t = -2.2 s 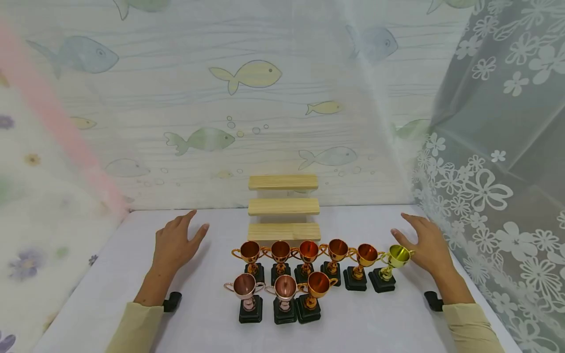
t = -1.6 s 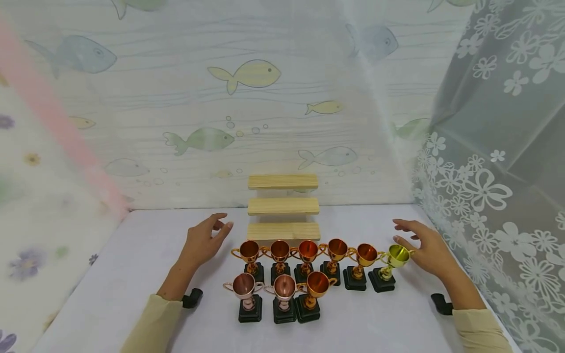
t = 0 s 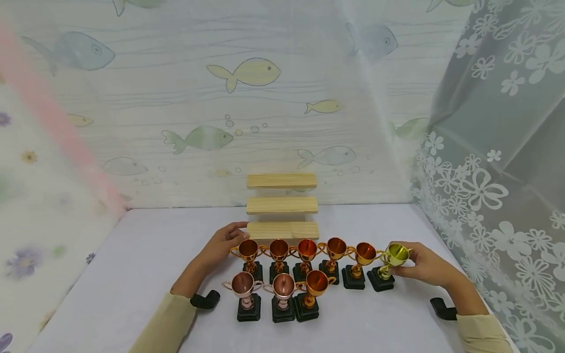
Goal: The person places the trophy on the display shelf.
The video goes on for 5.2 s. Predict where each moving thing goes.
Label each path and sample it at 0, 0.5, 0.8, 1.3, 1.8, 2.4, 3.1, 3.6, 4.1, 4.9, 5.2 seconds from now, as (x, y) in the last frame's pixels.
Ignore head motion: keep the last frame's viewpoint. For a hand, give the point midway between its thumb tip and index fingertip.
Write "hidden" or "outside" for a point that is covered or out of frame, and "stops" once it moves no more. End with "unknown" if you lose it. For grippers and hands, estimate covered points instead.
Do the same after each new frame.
yellow-gold trophy with black base: (388, 267) (393, 263) (397, 260) (392, 239) (371, 194) (336, 166) (293, 155) (273, 159) (260, 161) stops
right hand: (383, 265) (387, 260) (391, 257) (386, 238) (368, 196) (333, 169) (289, 156) (269, 158) (256, 161) (260, 165) (275, 174)

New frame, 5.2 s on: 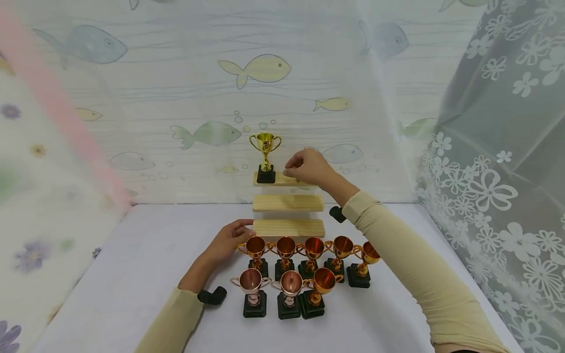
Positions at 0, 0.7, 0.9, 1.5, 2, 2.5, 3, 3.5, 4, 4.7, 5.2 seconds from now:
copper trophy with black base: (365, 265) (365, 265) (365, 265) (365, 265) (365, 265) (365, 265) (373, 266) (379, 260) (379, 235) (353, 186) (332, 166)
right hand: (282, 171) (330, 203) (347, 209) (379, 239) (369, 257) (361, 261) (360, 262) (365, 257) (369, 238) (348, 188) (328, 170)

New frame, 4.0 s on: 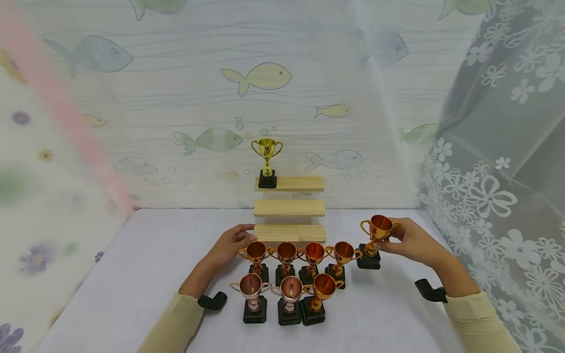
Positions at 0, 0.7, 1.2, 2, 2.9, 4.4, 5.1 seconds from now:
copper trophy with black base: (374, 241) (351, 191) (331, 172) (303, 162) (293, 163) stops
right hand: (370, 243) (348, 193) (328, 174) (300, 164) (289, 164) (321, 190) (343, 220)

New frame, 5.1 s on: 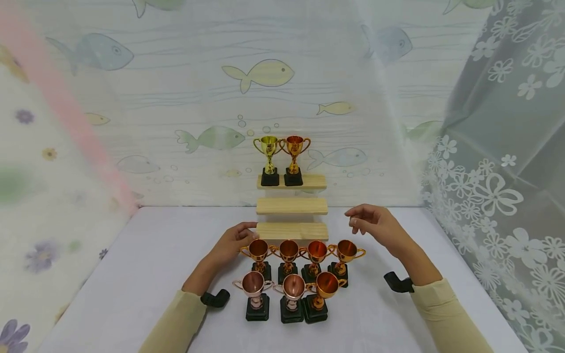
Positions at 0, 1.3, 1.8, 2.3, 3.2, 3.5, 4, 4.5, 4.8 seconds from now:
copper trophy with black base: (343, 263) (343, 263) (342, 263) (348, 258) (343, 207) (338, 189) (328, 167) (320, 163) (318, 162)
right hand: (345, 218) (339, 263) (338, 263) (344, 257) (341, 210) (335, 193) (326, 171) (318, 165) (316, 164)

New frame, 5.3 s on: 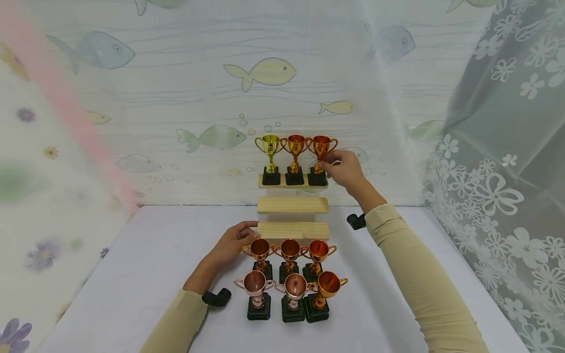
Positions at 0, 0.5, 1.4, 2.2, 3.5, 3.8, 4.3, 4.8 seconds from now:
reddish copper trophy with black base: (316, 263) (316, 263) (316, 263) (316, 263) (317, 263) (319, 259) (323, 252) (325, 231)
right hand: (317, 163) (323, 169) (333, 215) (323, 247) (312, 264) (316, 262) (320, 255) (322, 233)

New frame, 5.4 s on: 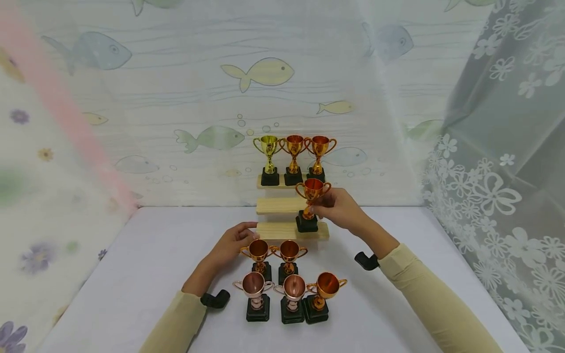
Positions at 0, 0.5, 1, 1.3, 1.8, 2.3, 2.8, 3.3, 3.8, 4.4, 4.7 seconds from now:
reddish copper trophy with black base: (310, 205) (292, 193) (281, 187) (277, 186) (272, 186) stops
right hand: (307, 207) (290, 196) (278, 190) (274, 189) (269, 189) (268, 190) (268, 190) (278, 192) (298, 211) (313, 243) (318, 256)

